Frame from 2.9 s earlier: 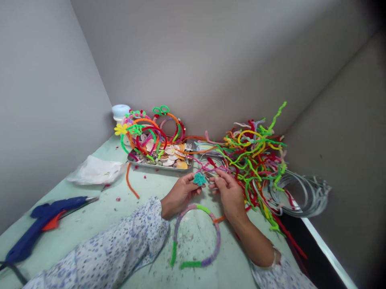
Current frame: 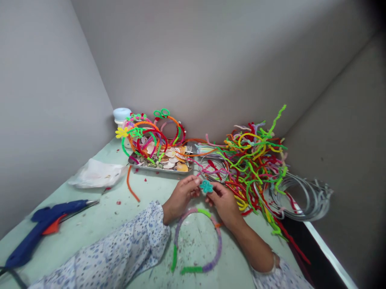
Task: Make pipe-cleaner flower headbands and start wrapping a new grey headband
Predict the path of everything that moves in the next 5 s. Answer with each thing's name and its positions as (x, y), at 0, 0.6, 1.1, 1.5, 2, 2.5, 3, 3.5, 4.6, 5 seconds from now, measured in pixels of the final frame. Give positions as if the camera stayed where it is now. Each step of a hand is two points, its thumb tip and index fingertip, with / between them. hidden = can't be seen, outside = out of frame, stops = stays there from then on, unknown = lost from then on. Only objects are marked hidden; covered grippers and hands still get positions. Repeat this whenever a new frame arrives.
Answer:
teal pipe-cleaner flower: (206, 187) (204, 191) (205, 192) (204, 191) (202, 198) (203, 194) (207, 188) (204, 191) (202, 187) (203, 189)
left hand: (201, 182)/(202, 184) (204, 184)/(202, 187) (205, 185)/(203, 188) (204, 182)/(204, 187) (209, 191)/(206, 196) (206, 183)/(206, 190) (205, 185)/(203, 191) stops
right hand: (205, 189)/(204, 187) (206, 191)/(202, 189) (205, 191)/(201, 188) (203, 192)/(199, 193) (202, 199)/(198, 199) (204, 194)/(200, 196) (205, 190)/(202, 190) (203, 191)/(200, 192) (208, 187)/(206, 187) (207, 187)/(207, 190)

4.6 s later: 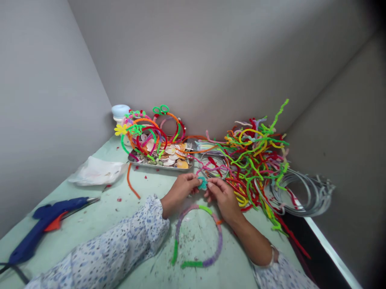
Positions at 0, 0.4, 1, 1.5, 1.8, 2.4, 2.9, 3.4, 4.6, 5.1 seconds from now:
teal pipe-cleaner flower: (203, 184) (203, 185) (204, 186) (204, 188) (204, 186) (206, 192) (205, 186) (205, 182) (211, 180) (207, 183)
green, purple and pink wrapped headband: (220, 244) (220, 244) (220, 244) (220, 244) (220, 244) (220, 244) (220, 244) (220, 244) (220, 246) (212, 236)
left hand: (204, 181)/(200, 185) (205, 183)/(202, 186) (205, 184)/(202, 188) (205, 185)/(202, 188) (206, 184)/(204, 188) (207, 189)/(204, 193) (207, 183)/(204, 187) (205, 179)/(202, 183) (196, 209)/(191, 205) (201, 189)/(198, 187)

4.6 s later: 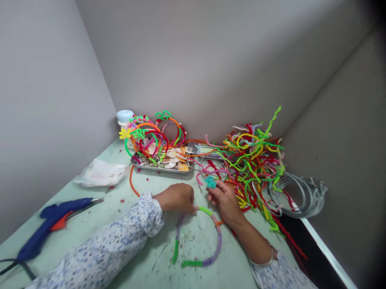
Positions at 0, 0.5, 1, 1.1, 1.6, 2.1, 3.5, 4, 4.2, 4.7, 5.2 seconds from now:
teal pipe-cleaner flower: (210, 182) (206, 185) (204, 186) (204, 187) (204, 185) (201, 184) stops
green, purple and pink wrapped headband: (219, 245) (210, 234) (210, 233) (211, 232) (214, 239) (210, 238) (208, 234) (208, 234) (209, 236) (210, 237) (215, 247)
left hand: (195, 210)/(191, 206) (201, 190)/(198, 188) (201, 191)/(202, 185) (202, 192)/(203, 185) (203, 192)/(205, 187) (202, 191)/(203, 192) (202, 190)/(207, 189) (202, 189)/(203, 192) (202, 188)/(202, 193) (202, 192)/(204, 193) (203, 193)/(201, 195)
right hand: (210, 188)/(209, 189) (206, 189)/(204, 187) (205, 192)/(202, 188) (206, 193)/(202, 188) (206, 190)/(202, 192) (204, 190)/(204, 188) (208, 192)/(206, 192) (207, 193)/(204, 191) (207, 192)/(203, 191) (207, 195)/(202, 192) (207, 193)/(202, 181)

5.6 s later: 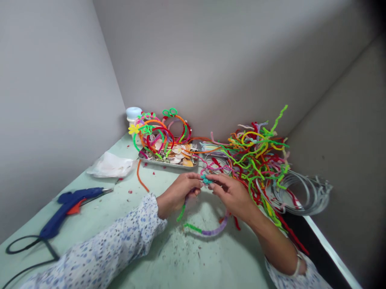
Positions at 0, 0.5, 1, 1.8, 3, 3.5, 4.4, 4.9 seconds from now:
green, purple and pink wrapped headband: (217, 232) (217, 231) (216, 228) (215, 224) (216, 224) (218, 228) (213, 225) (213, 226)
left hand: (204, 186)/(203, 184) (203, 186)/(204, 179) (207, 184)/(204, 177) (207, 185)/(203, 177) (208, 185)/(204, 181) (208, 188)/(205, 182) (207, 191)/(207, 184) (209, 193)/(209, 186)

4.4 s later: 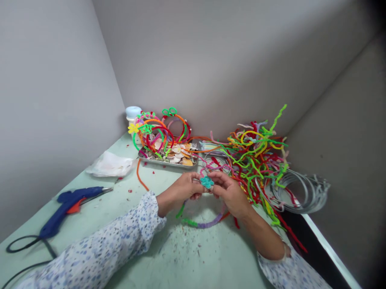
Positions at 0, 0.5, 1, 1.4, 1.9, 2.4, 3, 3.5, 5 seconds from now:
teal pipe-cleaner flower: (207, 183) (208, 183) (208, 178) (206, 175) (207, 176) (207, 175) (208, 173) (212, 171) (219, 165)
green, purple and pink wrapped headband: (213, 223) (212, 225) (211, 221) (210, 213) (212, 217) (210, 215) (209, 215) (211, 211) (201, 166)
left hand: (207, 191)/(206, 184) (209, 192)/(208, 185) (209, 185)/(206, 179) (206, 182)/(205, 177) (207, 183)/(206, 177) (204, 182)/(203, 172) (206, 180)/(207, 179) (210, 178)/(211, 177) (220, 171)/(218, 175)
right hand: (211, 187)/(208, 176) (212, 187)/(209, 177) (212, 182)/(209, 172) (208, 178)/(207, 169) (208, 179)/(209, 171) (210, 179)/(210, 171) (210, 178)/(211, 172) (215, 175)/(216, 169) (222, 170)/(228, 168)

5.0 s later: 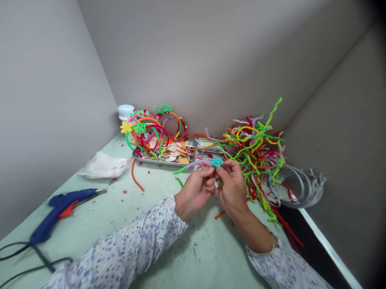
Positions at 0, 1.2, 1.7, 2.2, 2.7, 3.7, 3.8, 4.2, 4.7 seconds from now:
teal pipe-cleaner flower: (216, 162) (213, 166) (214, 164) (209, 166) stops
left hand: (217, 168)/(215, 172) (209, 172)/(213, 174) (213, 170)/(213, 175) (204, 163)/(208, 172) (203, 161)/(206, 170) (208, 164)/(206, 167) (209, 165)/(205, 168) (209, 165)/(205, 167) (206, 165)/(203, 168)
right hand: (219, 167)/(225, 165) (215, 171)/(219, 168) (216, 169)/(219, 166) (211, 171)/(216, 169) (216, 169)/(218, 164) (214, 166)/(212, 170) (214, 167)/(212, 171) (216, 169)/(214, 175) (214, 168)/(211, 172)

